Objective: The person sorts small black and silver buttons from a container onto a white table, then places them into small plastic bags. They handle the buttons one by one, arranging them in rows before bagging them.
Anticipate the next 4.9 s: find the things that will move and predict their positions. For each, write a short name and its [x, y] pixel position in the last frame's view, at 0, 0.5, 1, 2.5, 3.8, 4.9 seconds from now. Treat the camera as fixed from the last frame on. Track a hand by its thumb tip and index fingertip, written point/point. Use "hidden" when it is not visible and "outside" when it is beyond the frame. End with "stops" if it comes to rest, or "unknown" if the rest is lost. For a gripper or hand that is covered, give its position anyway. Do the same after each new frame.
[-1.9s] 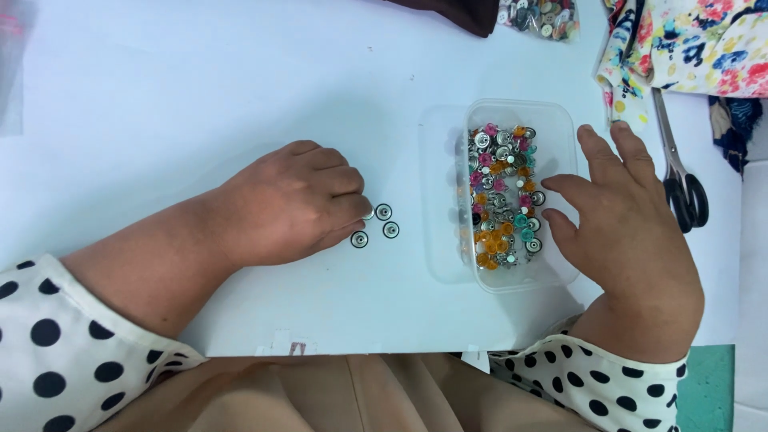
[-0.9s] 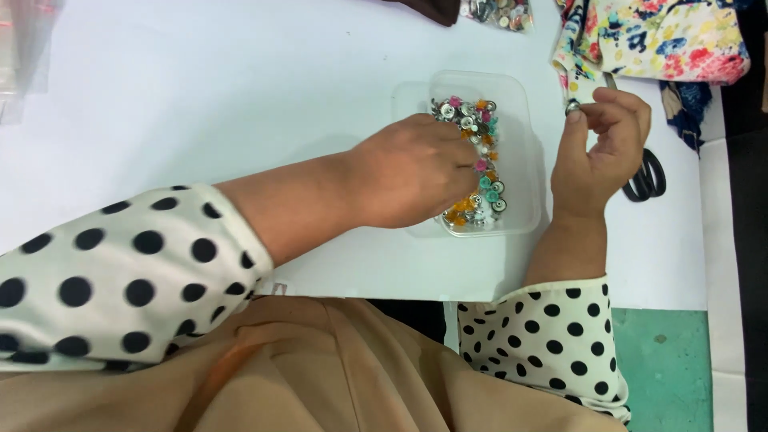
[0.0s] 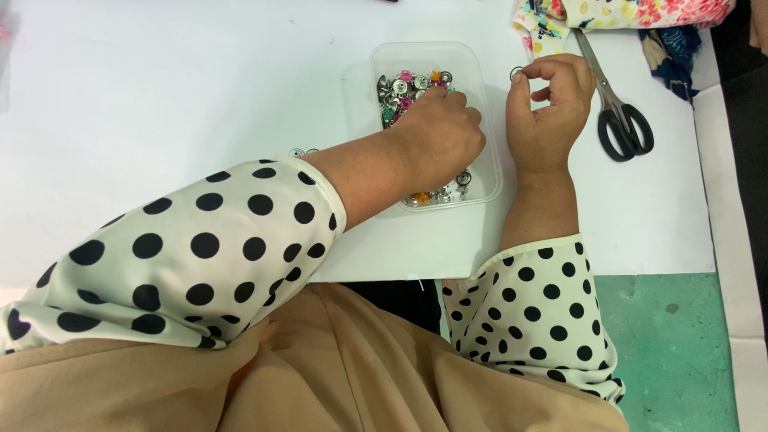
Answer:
black and silver button: [517, 74] [514, 75] [320, 195] hidden [318, 191] [318, 191]
black and silver button: hidden hidden hidden hidden [303, 217] [307, 200]
left hand: [445, 155]/[452, 156] [386, 126]/[397, 135] [248, 182]/[249, 188] [426, 96]/[427, 104] [256, 204]/[259, 210] [382, 85]/[398, 90]
right hand: [522, 80]/[522, 76] [517, 82]/[519, 76] [322, 193]/[325, 192] [448, 113]/[442, 96] [287, 210]/[291, 214] [436, 80]/[430, 68]

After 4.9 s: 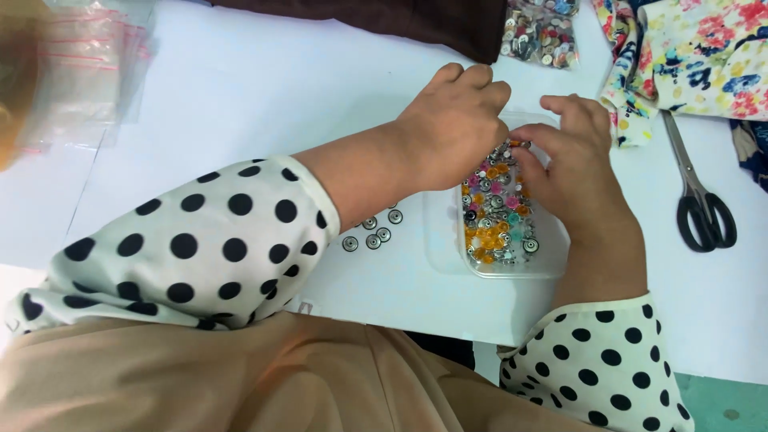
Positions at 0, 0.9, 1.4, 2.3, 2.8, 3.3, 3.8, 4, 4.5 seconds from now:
black and silver button: hidden hidden [387, 163] [348, 176] [352, 183] hidden hidden hidden hidden
black and silver button: hidden hidden [516, 152] [394, 185] [394, 185] [378, 189] [372, 211] [374, 212] [362, 194]
left hand: [466, 143]/[481, 150] [468, 148]/[481, 144] [379, 147]/[368, 159] [336, 173]/[338, 165] [341, 194]/[340, 183] [343, 198]/[344, 195] [370, 225]/[374, 221] [366, 222]/[378, 217] [358, 192]/[366, 191]
right hand: [519, 145]/[515, 133] [514, 147]/[513, 144] [518, 151]/[518, 145] [398, 181]/[399, 179] [400, 183]/[397, 177] [384, 200]/[377, 190] [369, 217]/[364, 215] [373, 212]/[368, 216] [545, 164]/[550, 144]

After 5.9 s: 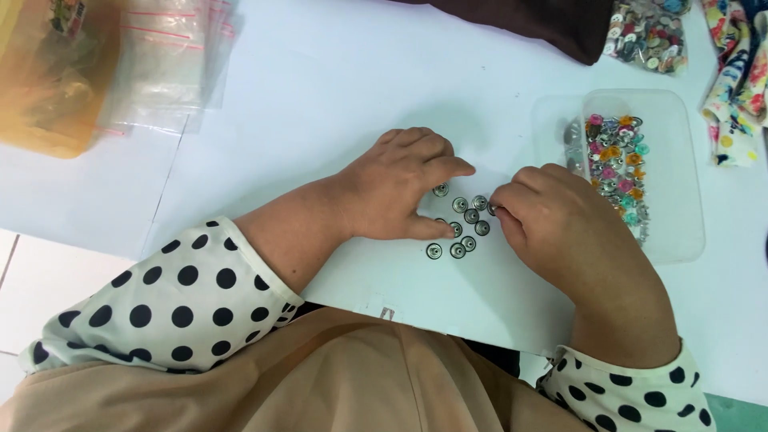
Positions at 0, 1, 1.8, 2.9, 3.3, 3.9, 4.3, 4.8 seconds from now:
black and silver button: [455, 228] hidden hidden hidden hidden hidden hidden [436, 194]
black and silver button: [468, 244] [468, 244] [468, 244] [457, 218] [455, 209] stops
black and silver button: [457, 251] [468, 244] [471, 244] [468, 229] [466, 222] stops
black and silver button: [434, 251] [452, 241] [443, 231] hidden hidden hidden hidden [417, 219]
black and silver button: [460, 204] hidden hidden hidden hidden hidden [444, 207] [442, 196]
left hand: [447, 237]/[469, 170] [468, 250]/[502, 181] [455, 244]/[455, 205] [457, 224]/[450, 202] [456, 235]/[456, 194] [459, 223]/[463, 201] [448, 214]/[449, 199] [429, 244]/[460, 176]
right hand: [504, 206]/[503, 211] [485, 243]/[480, 203] [496, 240]/[481, 210] [481, 238]/[475, 208] [486, 235]/[478, 201] [494, 210]/[490, 202] [507, 208]/[496, 201] [508, 205]/[500, 194]

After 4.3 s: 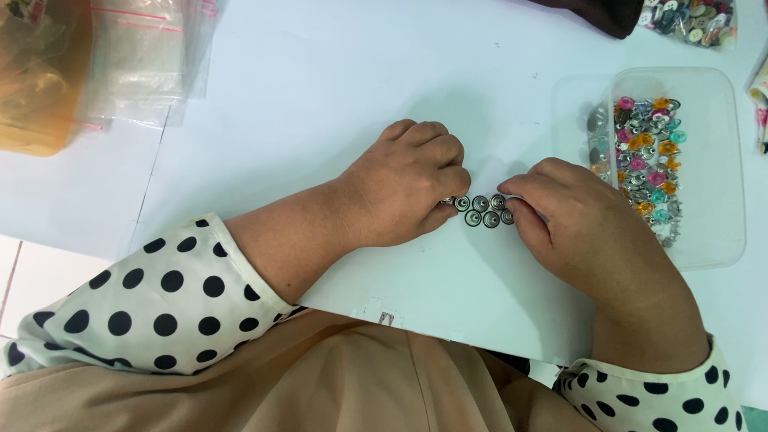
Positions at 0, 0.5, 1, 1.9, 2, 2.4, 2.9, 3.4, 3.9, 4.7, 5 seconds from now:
black and silver button: hidden [430, 197] [412, 194] stops
black and silver button: hidden [418, 214] [413, 204] [424, 197] [424, 197] [424, 197] [422, 207] stops
black and silver button: hidden hidden [442, 172] [439, 170] [439, 170] [440, 183] [436, 197] [435, 198] [436, 196] [435, 197] hidden
left hand: [452, 208]/[452, 192] [431, 240]/[465, 167] [420, 222]/[437, 160] [415, 208]/[431, 148] [420, 219]/[438, 151] [424, 218]/[442, 177] [421, 221]/[440, 192] [419, 221]/[448, 195] [405, 219]/[429, 187] [446, 223]/[431, 185] [456, 217]/[433, 186]
right hand: [517, 203]/[505, 194] [518, 200]/[510, 187] [511, 201]/[511, 179] [512, 198]/[508, 177] [514, 196]/[508, 177] [517, 193]/[509, 178] [512, 206]/[496, 181] [511, 220]/[485, 191] [506, 222]/[478, 194] [483, 226]/[474, 195] [485, 223]/[473, 194]

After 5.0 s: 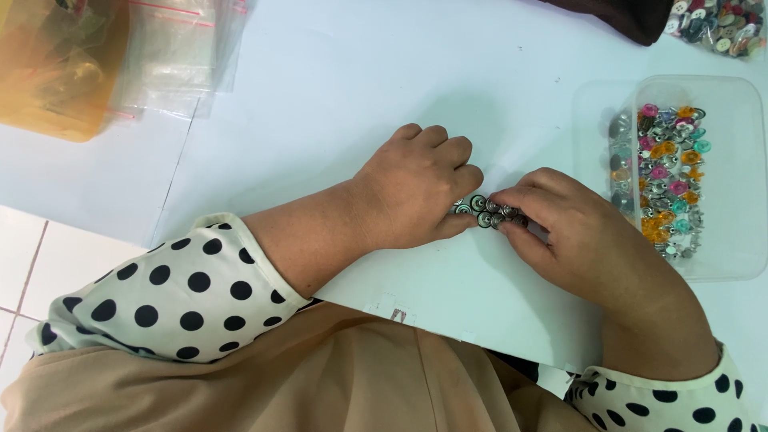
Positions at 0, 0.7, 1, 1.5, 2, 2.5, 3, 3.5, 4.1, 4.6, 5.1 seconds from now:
black and silver button: [428, 177] [428, 177] [428, 177] [428, 177] [419, 193] [423, 199] [422, 194] hidden hidden hidden hidden
left hand: [474, 219]/[453, 188] [492, 213]/[476, 194] [484, 208]/[472, 197] [436, 176]/[443, 153] [404, 196]/[412, 194] [427, 207]/[443, 208] [426, 215]/[452, 189] [444, 219]/[467, 189] [451, 217]/[467, 188] stops
right hand: [505, 226]/[493, 196] [519, 230]/[503, 203] [513, 229]/[499, 199] [521, 227]/[503, 194] [516, 223]/[503, 199] [517, 224]/[502, 198] [512, 228]/[501, 199] [504, 232]/[495, 194] [500, 230]/[492, 193] [499, 228]/[484, 217] [526, 210]/[492, 202]

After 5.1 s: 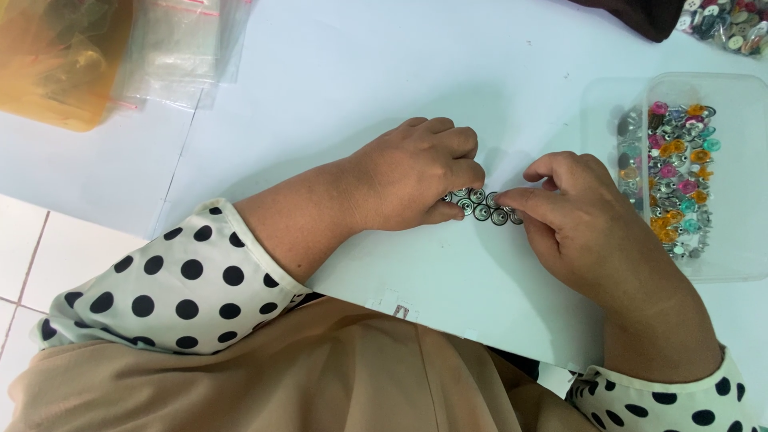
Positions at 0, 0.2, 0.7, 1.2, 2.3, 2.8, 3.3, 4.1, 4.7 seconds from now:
black and silver button: hidden hidden hidden hidden hidden [426, 190] [496, 206] hidden hidden
left hand: [455, 215]/[470, 185] [464, 217]/[472, 180] [479, 192]/[477, 156] [469, 186]/[472, 165] [431, 166]/[457, 175] [420, 196]/[423, 188] [485, 211]/[497, 199] [483, 180]/[494, 165] [477, 168]/[483, 149]
right hand: [531, 207]/[496, 198] [542, 202]/[510, 196] [556, 207]/[518, 203] [551, 207]/[520, 201] [537, 208]/[493, 198] [540, 200]/[503, 188] [505, 222]/[512, 198] [703, 164]/[719, 154] [557, 174]/[536, 163]

